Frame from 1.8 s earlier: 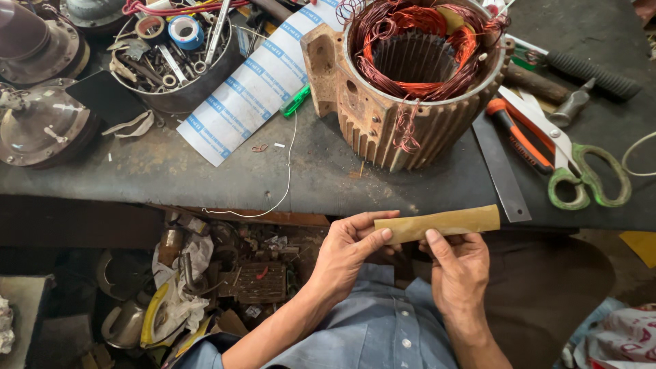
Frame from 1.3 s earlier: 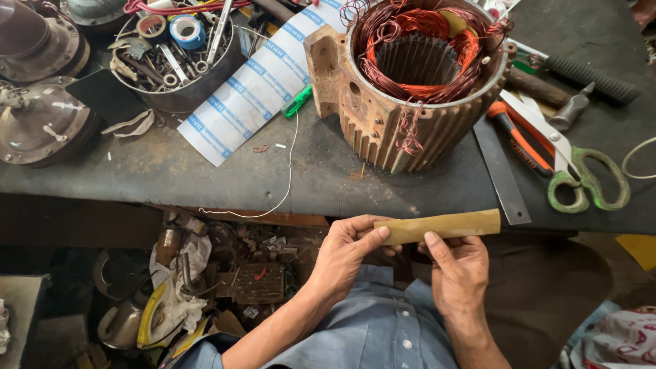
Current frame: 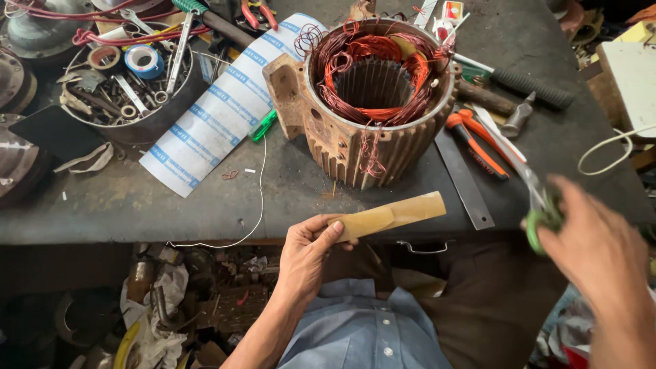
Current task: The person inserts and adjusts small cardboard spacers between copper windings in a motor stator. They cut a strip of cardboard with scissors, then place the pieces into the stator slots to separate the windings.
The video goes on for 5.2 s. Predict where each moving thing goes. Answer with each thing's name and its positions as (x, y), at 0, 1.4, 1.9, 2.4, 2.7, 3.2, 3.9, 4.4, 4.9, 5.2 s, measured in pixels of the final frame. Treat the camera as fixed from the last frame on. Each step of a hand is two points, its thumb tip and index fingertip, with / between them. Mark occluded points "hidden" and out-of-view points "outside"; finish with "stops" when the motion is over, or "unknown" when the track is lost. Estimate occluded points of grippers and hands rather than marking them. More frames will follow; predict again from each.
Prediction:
green-handled scissors: (537, 197) (480, 247) (481, 238) (494, 169) (495, 160) stops
tan cardboard strip: (390, 216) (457, 185) (428, 188) (427, 186) (430, 187) (433, 193) (431, 191) (450, 200) (464, 222) (463, 234)
left hand: (340, 222)/(352, 218) (410, 190)/(418, 188) (407, 188)/(413, 184) (408, 187)/(415, 184) (409, 187)/(415, 182) (409, 192)/(416, 187) (407, 192)/(414, 190) (422, 207)/(433, 210) (450, 233)/(458, 230) (454, 243)/(460, 240)
right hand: (527, 225)/(558, 181) (469, 274)/(463, 240) (470, 260)/(475, 233) (512, 198)/(521, 148) (549, 262)/(541, 214) (521, 326)/(494, 289) (569, 268)/(540, 233) (464, 206)/(463, 192) (476, 216)/(466, 206) (472, 222)/(462, 218)

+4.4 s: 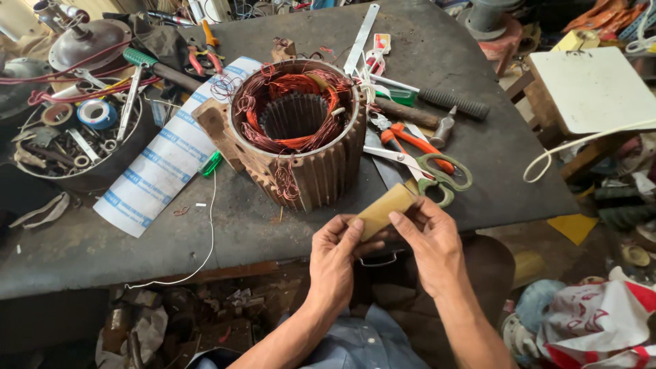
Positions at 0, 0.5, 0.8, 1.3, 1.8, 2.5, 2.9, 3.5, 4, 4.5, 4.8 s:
green-handled scissors: (422, 171) (422, 171) (422, 171) (422, 171) (422, 171) (422, 171) (422, 171) (421, 169) (467, 208) (428, 286) (423, 279)
tan cardboard strip: (382, 212) (395, 231) (395, 243) (390, 248) (391, 249) (390, 247) (389, 247) (378, 226) (381, 211) (398, 206) (394, 206)
left hand: (357, 221)/(369, 223) (381, 242)/(392, 239) (385, 251)/(395, 248) (384, 258)/(393, 258) (384, 259)/(393, 257) (384, 253)/(393, 254) (382, 254)/(392, 250) (375, 233)/(380, 233) (379, 225)/(383, 223) (395, 212)/(401, 210) (393, 214)/(398, 215)
right hand: (395, 216)/(395, 203) (405, 224)/(398, 216) (401, 230)/(395, 227) (395, 235)/(394, 239) (393, 236)/(390, 236) (391, 237)/(389, 234) (389, 237)/(384, 232) (440, 198)/(438, 165) (460, 263)/(478, 216) (413, 322)/(416, 281) (402, 316)/(415, 273)

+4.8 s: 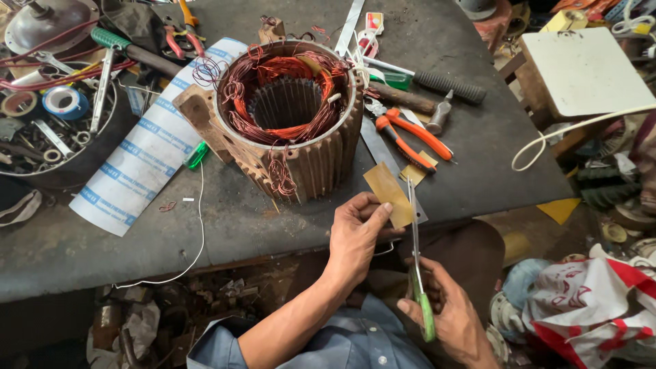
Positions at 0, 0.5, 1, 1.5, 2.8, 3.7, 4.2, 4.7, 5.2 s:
green-handled scissors: (417, 266) (418, 268) (424, 269) (436, 271) (461, 278) (453, 291) (440, 293) (438, 293) (436, 283)
tan cardboard strip: (390, 196) (387, 200) (391, 203) (404, 217) (417, 239) (401, 234) (388, 232) (379, 222) (367, 220)
left hand: (389, 204)/(394, 204) (387, 207)/(392, 209) (391, 212)/(397, 210) (401, 225)/(408, 223) (413, 245)/(420, 245) (396, 241)/(405, 223) (394, 234)/(398, 219) (381, 222)/(386, 208) (367, 221)/(370, 202)
right hand: (399, 306)/(410, 261) (395, 295)/(413, 255) (411, 299)/(416, 266) (424, 298)/(430, 262) (456, 302)/(457, 270) (448, 332)/(445, 297) (438, 330)/(433, 296) (441, 328)/(431, 295) (446, 328)/(430, 282)

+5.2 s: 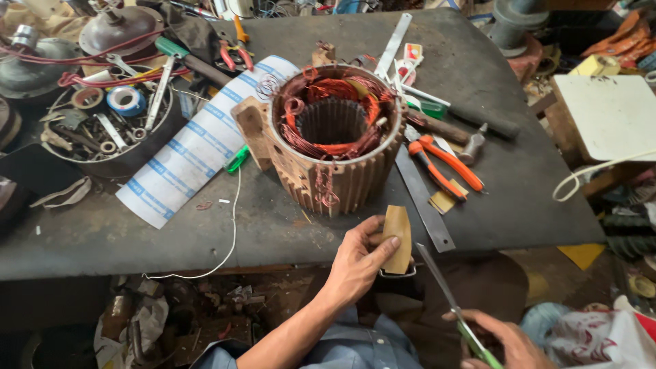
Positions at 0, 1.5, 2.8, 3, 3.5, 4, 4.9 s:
green-handled scissors: (457, 314) (388, 115) stops
tan cardboard strip: (397, 240) (279, 182) (238, 83) (236, 76) (230, 68) stops
tan cardboard strip: hidden (400, 35) (330, 24) (319, 31) (320, 51) (336, 49) (332, 51)
left hand: (398, 241)/(400, 222) (277, 192)/(298, 179) (240, 81)/(253, 72) (236, 77)/(249, 68) (229, 67)/(245, 61) stops
right hand: (464, 361)/(451, 312) (409, 63)/(436, 44) (341, 44)/outside (330, 49)/(324, 20) (331, 61)/(330, 50) (339, 62)/(341, 48) (340, 59)/(336, 51)

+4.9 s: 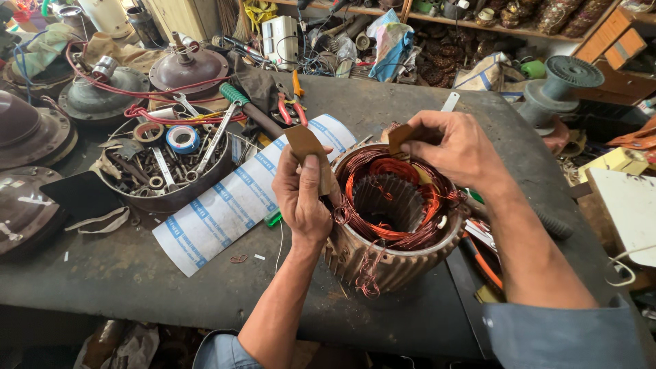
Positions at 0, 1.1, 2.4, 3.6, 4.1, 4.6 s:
tan cardboard strip: (310, 155) (309, 155) (311, 158) (310, 157) (308, 156) (314, 140)
tan cardboard strip: (401, 138) (406, 140) (405, 149) (402, 155) (381, 148) (406, 138)
right hand: (408, 147)/(404, 139) (405, 149)/(400, 141) (404, 148)/(399, 139) (399, 164)/(389, 149) (394, 158)/(390, 141) (406, 158)/(404, 138)

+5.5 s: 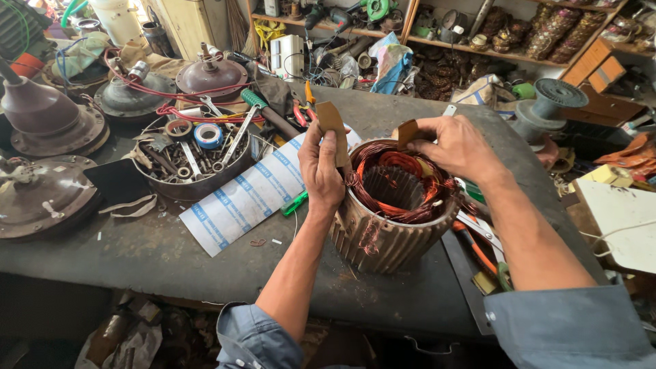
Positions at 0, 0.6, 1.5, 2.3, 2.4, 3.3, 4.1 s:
tan cardboard strip: (332, 130) (334, 131) (341, 150) (333, 140) (337, 142) (339, 144) (346, 141)
left hand: (329, 133)/(344, 131) (330, 132)/(345, 130) (341, 153)/(351, 144) (333, 145)/(347, 142) (335, 144)/(347, 142) (341, 146)/(347, 146) (347, 146)/(343, 148)
right hand: (410, 146)/(403, 132) (406, 146)/(409, 132) (396, 149)/(392, 137) (395, 149)/(396, 141) (396, 151)/(397, 143) (395, 153)/(395, 144) (403, 148)/(399, 138)

